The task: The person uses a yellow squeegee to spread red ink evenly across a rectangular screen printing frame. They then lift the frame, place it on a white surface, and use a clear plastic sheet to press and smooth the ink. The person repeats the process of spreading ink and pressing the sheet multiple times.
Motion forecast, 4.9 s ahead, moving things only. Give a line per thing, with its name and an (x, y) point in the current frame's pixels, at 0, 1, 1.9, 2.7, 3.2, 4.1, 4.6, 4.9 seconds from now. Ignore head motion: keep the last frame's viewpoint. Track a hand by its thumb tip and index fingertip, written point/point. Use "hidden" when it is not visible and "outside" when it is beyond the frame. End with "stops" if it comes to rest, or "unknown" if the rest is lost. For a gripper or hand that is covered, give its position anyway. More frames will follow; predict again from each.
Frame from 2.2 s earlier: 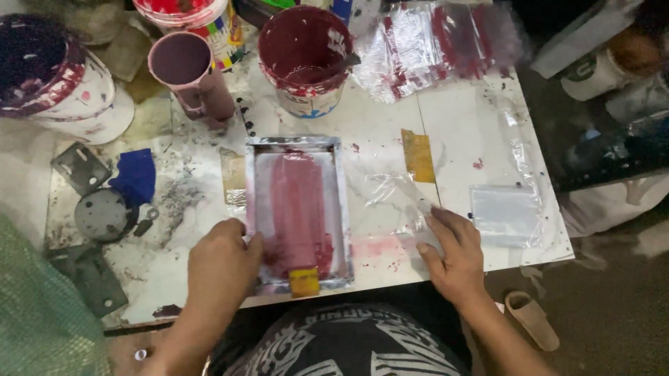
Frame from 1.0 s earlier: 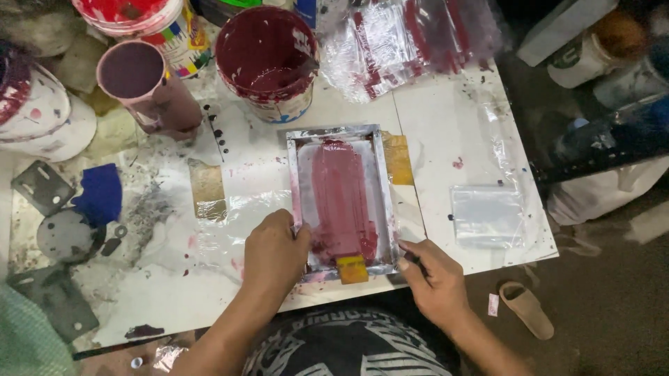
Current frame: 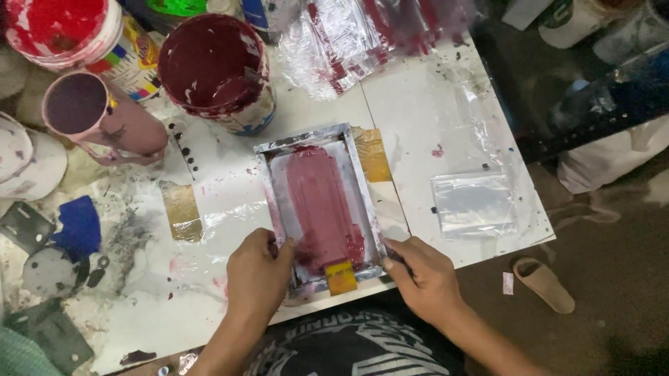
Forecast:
right hand: (389, 261)/(384, 239) (390, 258)/(385, 239) (388, 261)/(385, 242) (398, 267)/(397, 247) (394, 270)/(389, 257) stops

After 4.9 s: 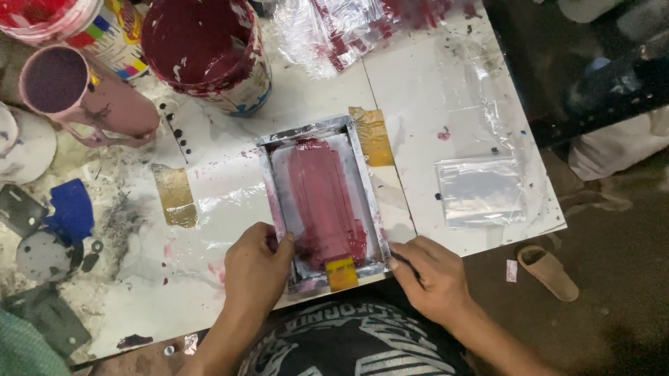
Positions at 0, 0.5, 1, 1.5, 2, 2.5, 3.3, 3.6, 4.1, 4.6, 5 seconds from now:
left hand: (288, 236)/(279, 246) (289, 237)/(279, 247) (290, 237)/(279, 247) (299, 242)/(263, 197) (294, 240)/(277, 207) (299, 249)/(273, 205) (293, 247)/(272, 204) (271, 244)/(252, 213) (241, 262)/(222, 233) (253, 264)/(234, 233) (254, 265)/(233, 234)
right hand: (393, 259)/(390, 245) (393, 257)/(390, 249) (394, 256)/(390, 248) (391, 256)/(386, 235) (391, 260)/(388, 236) (385, 262)/(386, 237) (391, 271)/(397, 242) (400, 261)/(403, 236) (397, 229)/(397, 202) (403, 218)/(385, 200) (411, 223)/(389, 203)

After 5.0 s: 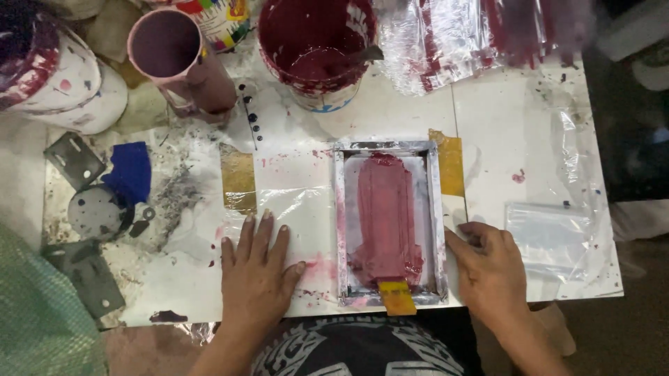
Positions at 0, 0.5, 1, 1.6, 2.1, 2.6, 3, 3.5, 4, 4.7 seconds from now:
small yellow squeegee: (397, 298) (397, 298) (397, 298) (397, 298) (397, 298) (391, 295) (388, 289) (425, 221) (390, 157) (375, 187)
left hand: (300, 265)/(284, 228) (304, 264)/(287, 235) (350, 266)/(331, 254) (327, 258)/(315, 234) (304, 271)/(296, 247) (300, 264)/(297, 237) (353, 263)/(347, 230) (356, 269)/(350, 233) (357, 271)/(350, 223) (358, 305)/(346, 228)
right hand: (463, 255)/(447, 231) (468, 254)/(446, 232) (465, 256)/(460, 240) (453, 285)/(454, 259) (442, 305)/(446, 281) (393, 316)/(395, 293) (393, 300)/(386, 284) (433, 220)/(433, 218) (407, 166)/(401, 160) (378, 190)/(381, 189)

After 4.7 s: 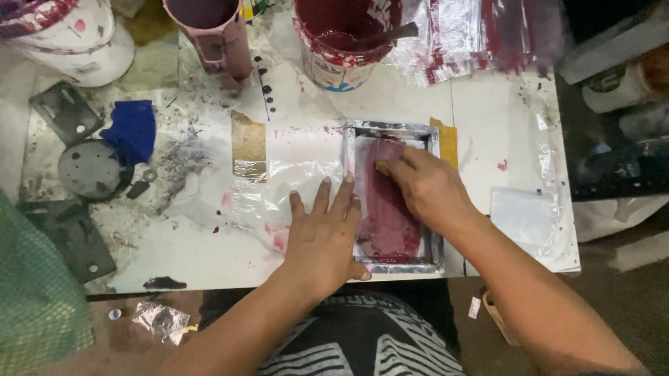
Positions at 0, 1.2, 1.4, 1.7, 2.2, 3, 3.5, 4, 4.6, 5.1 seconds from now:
small yellow squeegee: (385, 166) (390, 162) (392, 191) (389, 158) (388, 141) (394, 245) (397, 148) (393, 193) (391, 239) (399, 233)
right hand: (390, 167)/(391, 168) (394, 167)/(396, 167) (401, 196)/(394, 192) (393, 166)/(390, 167) (391, 143)/(391, 144) (403, 255)/(397, 255) (404, 154)/(402, 147) (402, 197)/(397, 195) (403, 245)/(386, 234) (410, 251)/(400, 245)

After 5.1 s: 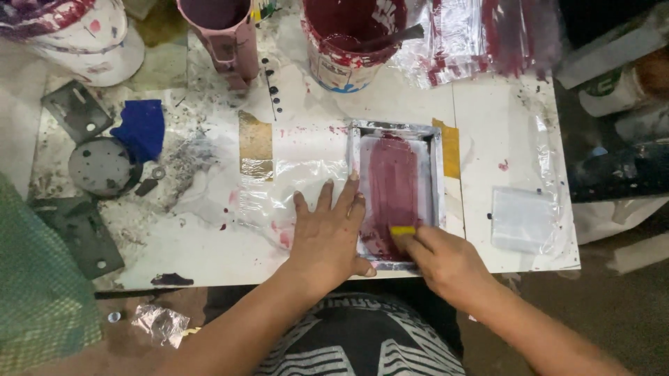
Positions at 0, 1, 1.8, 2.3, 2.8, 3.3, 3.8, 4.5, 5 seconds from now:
small yellow squeegee: (402, 232) (394, 159) (412, 170) (392, 191) (397, 207) (382, 160) (412, 155) (397, 146) (396, 140)
right hand: (413, 249)/(403, 244) (398, 169)/(403, 172) (420, 172)/(416, 170) (402, 196)/(404, 198) (405, 221)/(400, 219) (385, 166)/(384, 165) (417, 156)/(417, 146) (402, 146)/(402, 143) (400, 139)/(400, 135)

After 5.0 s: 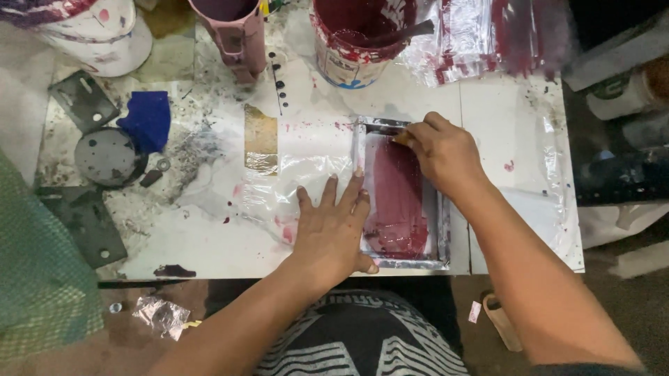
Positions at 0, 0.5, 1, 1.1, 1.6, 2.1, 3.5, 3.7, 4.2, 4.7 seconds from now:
rectangular metal screen printing frame with red ink: (400, 193) (400, 193) (400, 193) (400, 193) (400, 193) (400, 193) (397, 196) (398, 196) (397, 194) (316, 184)
small yellow squeegee: (402, 138) (400, 245) (400, 164) (399, 203) (403, 256) (404, 258) (404, 258) (404, 258) (396, 262) (323, 260)
left hand: (373, 268)/(364, 198) (374, 269)/(364, 198) (373, 267)/(365, 197) (373, 269)/(364, 198) (372, 268)/(364, 195) (371, 262)/(361, 194) (367, 193)/(346, 199) (368, 193)/(345, 199) (359, 194)/(346, 194) (279, 193)/(258, 193)
right hand: (407, 136)/(407, 133) (417, 243)/(405, 237) (402, 168)/(400, 164) (407, 214)/(399, 210) (411, 278)/(411, 248) (466, 200)/(463, 203) (457, 197)/(462, 200) stops

